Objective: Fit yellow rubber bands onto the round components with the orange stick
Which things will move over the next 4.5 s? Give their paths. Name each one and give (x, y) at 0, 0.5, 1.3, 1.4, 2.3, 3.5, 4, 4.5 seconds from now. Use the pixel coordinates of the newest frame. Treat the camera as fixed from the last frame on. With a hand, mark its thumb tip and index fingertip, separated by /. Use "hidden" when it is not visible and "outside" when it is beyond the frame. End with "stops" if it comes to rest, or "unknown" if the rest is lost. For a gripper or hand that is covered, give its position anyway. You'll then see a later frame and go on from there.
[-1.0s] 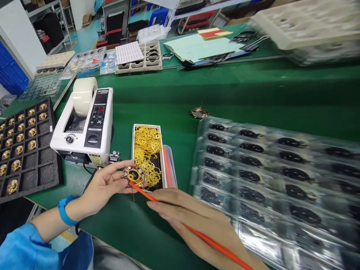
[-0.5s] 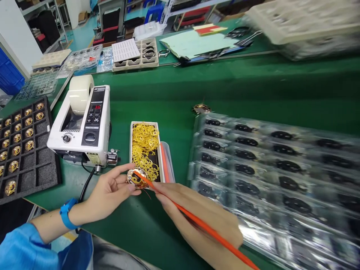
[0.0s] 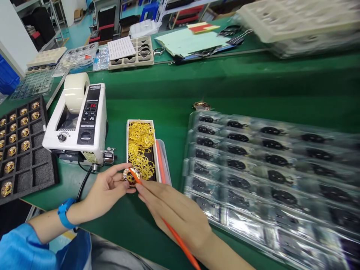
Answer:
orange stick: (164, 221) (217, 200) (186, 181) (193, 180) (235, 191) (158, 192) (174, 191) (226, 140)
round gold watch case: (132, 176) (130, 184) (136, 196) (136, 196) (127, 192) (134, 188) (122, 172) (122, 172)
left hand: (136, 182)/(135, 166) (129, 184)/(135, 173) (142, 199)/(146, 189) (144, 199)/(144, 187) (145, 202)/(134, 191) (134, 199)/(144, 173) (123, 182)/(126, 162) (124, 184)/(124, 161)
right hand: (144, 194)/(134, 191) (170, 185)/(158, 187) (165, 178)/(156, 184) (174, 176)/(162, 180) (224, 180)/(179, 190) (147, 185)/(142, 188) (155, 182)/(152, 188) (217, 139)/(211, 143)

